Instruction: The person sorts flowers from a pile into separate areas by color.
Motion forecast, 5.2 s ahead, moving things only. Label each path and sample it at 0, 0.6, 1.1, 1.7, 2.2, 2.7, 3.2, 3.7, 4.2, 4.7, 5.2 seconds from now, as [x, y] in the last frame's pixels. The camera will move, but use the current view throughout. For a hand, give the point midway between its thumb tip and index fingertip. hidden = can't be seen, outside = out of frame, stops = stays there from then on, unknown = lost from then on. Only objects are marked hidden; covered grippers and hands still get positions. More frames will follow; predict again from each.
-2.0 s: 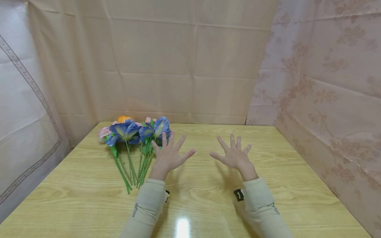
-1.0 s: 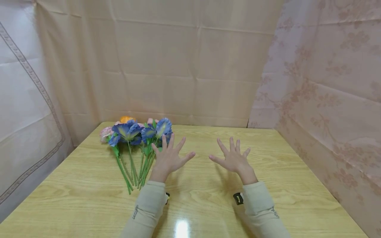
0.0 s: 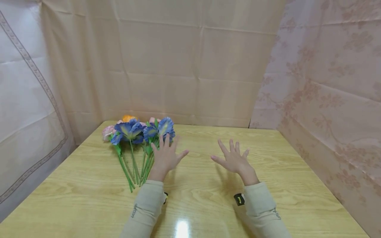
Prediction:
blue iris flower: [165, 130] [165, 130] [164, 132] [161, 130] [172, 121] [187, 121] [193, 123] [197, 123] [205, 120] [241, 123] [262, 130]
left hand: [183, 142] [156, 154] [151, 157] [150, 155] [167, 151] [185, 153] [195, 158] [199, 159] [202, 162] [200, 167] [199, 170]
right hand: [216, 148] [216, 150] [216, 150] [215, 152] [215, 151] [209, 157] [200, 167] [198, 169] [210, 162] [247, 157] [271, 158]

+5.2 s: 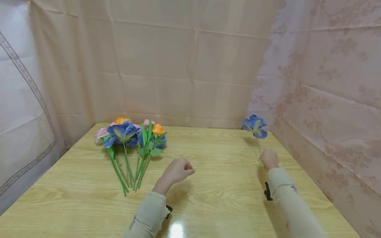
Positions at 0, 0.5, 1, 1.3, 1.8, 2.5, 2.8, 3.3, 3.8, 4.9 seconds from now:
blue iris flower: [255, 132] [261, 135] [257, 137] [256, 140] stops
left hand: [194, 171] [195, 173] [195, 176] [195, 176] [195, 177] [194, 176] [191, 172] [173, 153] [149, 158] [142, 164]
right hand: [264, 159] [271, 158] [270, 159] [269, 161] [270, 163] [251, 155] [238, 154] [223, 155] [217, 158] [215, 161]

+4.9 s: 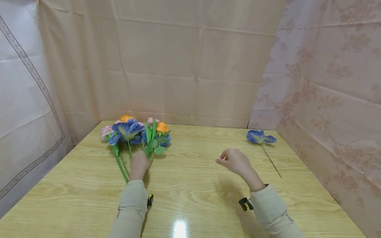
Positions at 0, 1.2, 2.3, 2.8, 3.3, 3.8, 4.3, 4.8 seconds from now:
pink tulip: [149, 136] [172, 124] [189, 128] [192, 132] [216, 136] [233, 143] [239, 150] [241, 153]
left hand: [146, 162] [175, 154] [196, 160] [198, 162] [199, 166] [198, 168] stops
right hand: [219, 160] [209, 164] [196, 170] [201, 172] [221, 168] [237, 171] [244, 174] [247, 177]

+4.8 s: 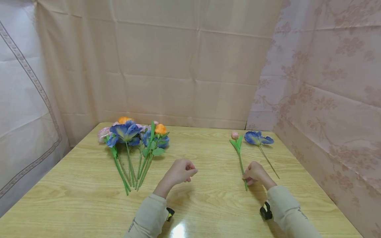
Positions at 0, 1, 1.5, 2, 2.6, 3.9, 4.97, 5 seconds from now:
blue iris flower: [126, 136] [126, 136] [126, 136] [126, 136] [126, 136] [126, 137] [127, 123] [129, 121]
left hand: [197, 171] [197, 173] [192, 169] [169, 153] [136, 160] [132, 169] [139, 159] [140, 159]
right hand: [245, 178] [241, 174] [230, 174] [225, 177] [224, 179] stops

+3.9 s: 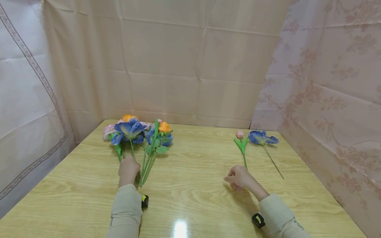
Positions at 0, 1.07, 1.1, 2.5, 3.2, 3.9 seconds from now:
blue iris flower: [130, 135] [132, 121] [133, 119] [208, 126] [215, 125] [256, 119]
left hand: [135, 167] [143, 157] [144, 157] [208, 172] [211, 172] [208, 173]
right hand: [227, 180] [226, 180] [226, 180] [206, 178] [213, 177] [254, 164]

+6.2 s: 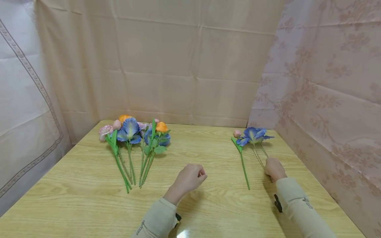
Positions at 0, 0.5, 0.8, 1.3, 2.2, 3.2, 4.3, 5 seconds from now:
orange rose: [157, 140] [157, 140] [157, 140] [157, 140] [158, 140] [153, 127] [164, 115] [190, 123]
left hand: [206, 177] [205, 177] [203, 175] [173, 163] [148, 165] [145, 162] [174, 155] [192, 165]

